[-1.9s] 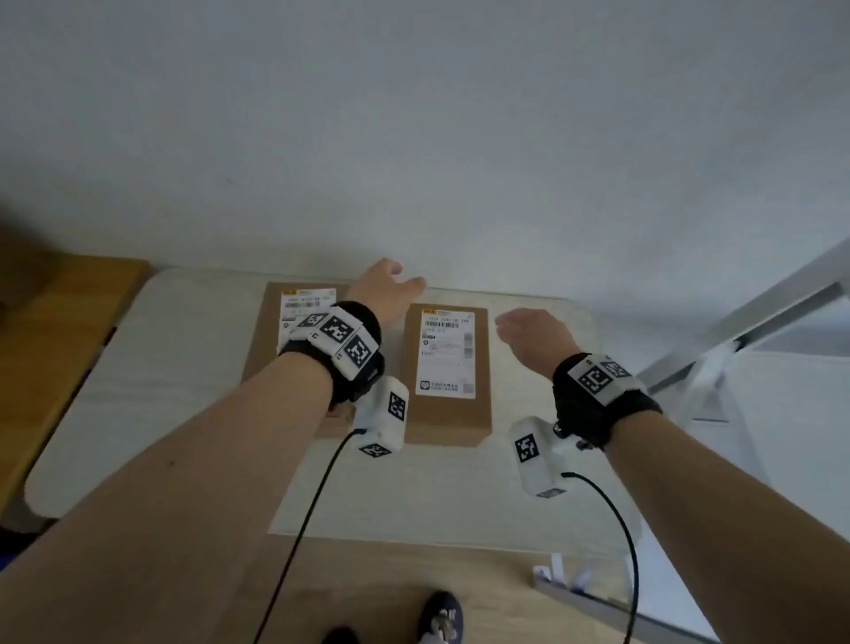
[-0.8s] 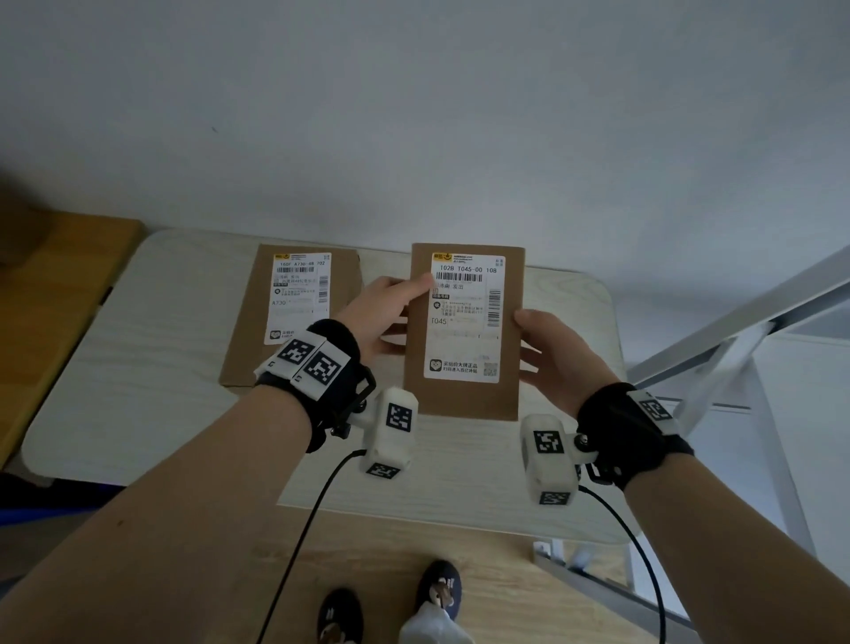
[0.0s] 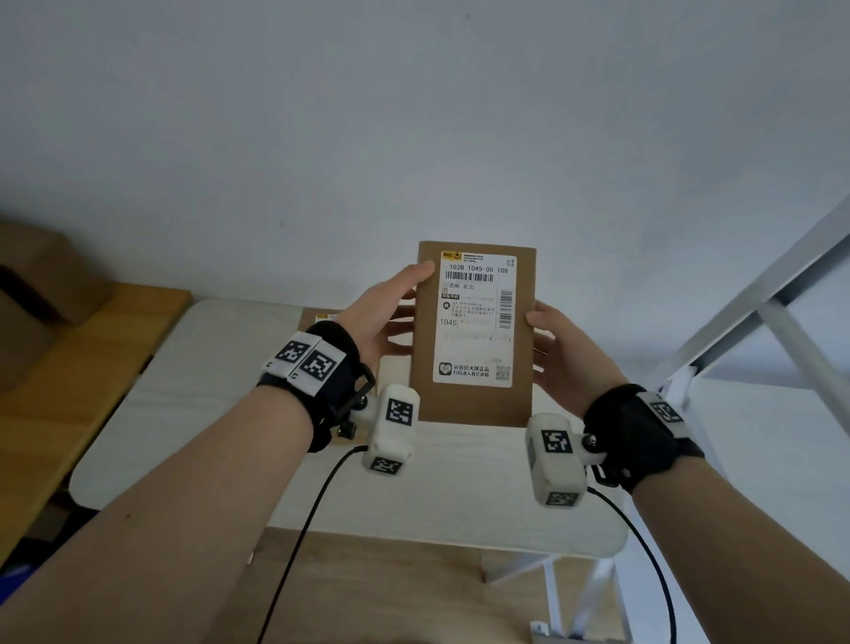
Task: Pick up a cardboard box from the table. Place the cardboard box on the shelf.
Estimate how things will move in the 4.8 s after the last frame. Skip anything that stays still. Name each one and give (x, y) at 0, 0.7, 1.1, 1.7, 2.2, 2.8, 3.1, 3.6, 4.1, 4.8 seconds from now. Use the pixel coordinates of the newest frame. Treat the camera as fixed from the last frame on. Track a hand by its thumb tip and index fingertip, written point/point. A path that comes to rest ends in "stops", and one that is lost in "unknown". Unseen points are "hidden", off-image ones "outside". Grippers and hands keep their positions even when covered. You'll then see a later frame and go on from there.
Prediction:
smaller cardboard box with shipping label: (474, 333) (443, 332) (439, 334) (545, 355) (825, 497) hidden hidden hidden hidden outside
left hand: (434, 267)/(437, 298) (394, 258)/(399, 289) (389, 260)/(395, 290) (488, 312)/(491, 267) outside/(763, 353) unknown
right hand: (523, 316)/(506, 300) (494, 314)/(484, 287) (491, 318)/(481, 290) (638, 361)/(611, 360) outside unknown

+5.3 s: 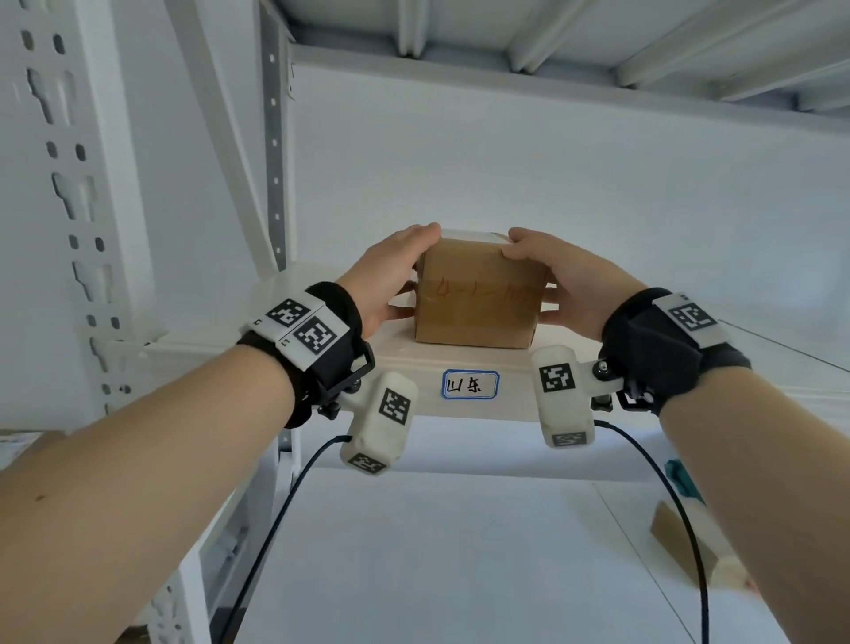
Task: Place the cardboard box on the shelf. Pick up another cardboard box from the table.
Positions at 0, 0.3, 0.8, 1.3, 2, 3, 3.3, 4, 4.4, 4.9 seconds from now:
larger taped cardboard box with shipping label: (24, 446) (24, 446) (24, 446) (24, 446) (24, 446) (24, 446) (24, 446) outside outside outside
left hand: (440, 233)/(447, 254) (438, 231)/(448, 255) (378, 195)/(384, 199) outside outside outside outside outside outside outside
right hand: (502, 250)/(497, 238) (501, 251)/(499, 239) (482, 181)/(463, 185) (37, 268)/outside outside outside/(8, 433) outside/(30, 426) (12, 461)/(51, 472) (11, 462)/(38, 476) (1, 450)/(18, 449)

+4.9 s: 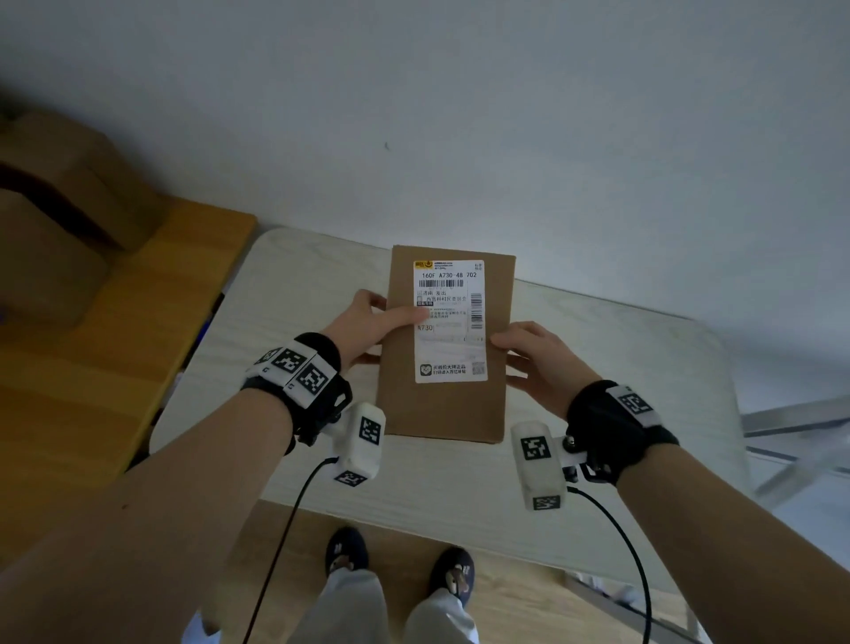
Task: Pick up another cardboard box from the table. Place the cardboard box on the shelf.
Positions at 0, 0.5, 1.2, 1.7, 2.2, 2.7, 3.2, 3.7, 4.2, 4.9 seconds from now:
larger taped cardboard box with shipping label: (446, 344) (473, 313) (474, 284) (485, 279) (654, 382) outside hidden hidden hidden hidden
left hand: (427, 315)/(395, 306) (443, 281)/(410, 265) (436, 245)/(404, 232) (446, 233)/(413, 223) (625, 324)/(586, 305) outside unknown
right hand: (489, 339)/(498, 333) (526, 311)/(537, 291) (532, 281)/(542, 256) (549, 271)/(551, 263) (760, 402)/(709, 387) outside unknown

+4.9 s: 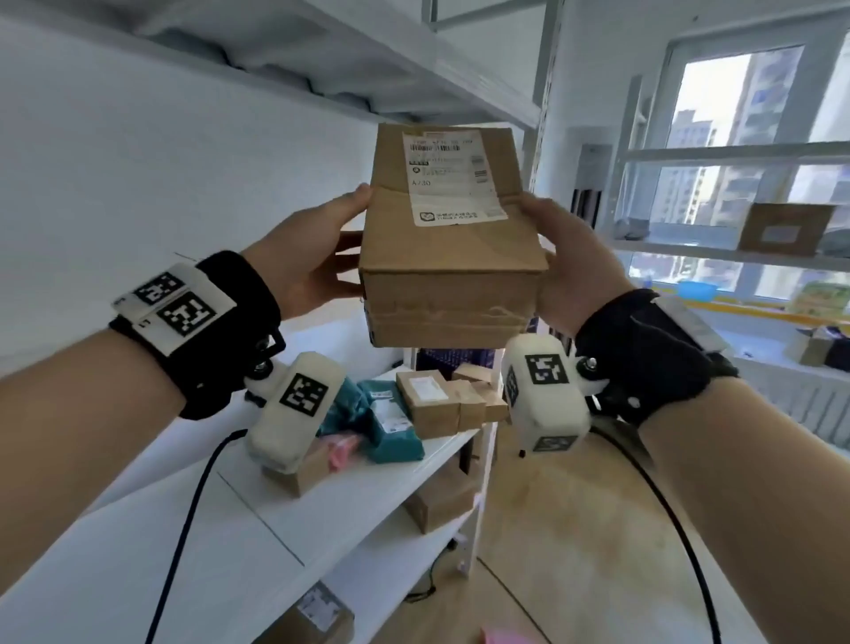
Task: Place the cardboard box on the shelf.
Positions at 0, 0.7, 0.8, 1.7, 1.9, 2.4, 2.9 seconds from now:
larger taped cardboard box with shipping label: (449, 236) (412, 200) (395, 206) (364, 235) stops
left hand: (376, 185)/(404, 205) (365, 164)/(384, 181) (351, 167)/(369, 185) (342, 200)/(344, 213) (338, 204)/(341, 217) (333, 208)/(342, 218) (338, 182)/(318, 206)
right hand: (512, 198)/(495, 201) (454, 177)/(444, 183) (434, 181)/(422, 186) (381, 206)/(380, 216) (379, 209)/(382, 219) (378, 210)/(382, 219) (390, 202)/(381, 217)

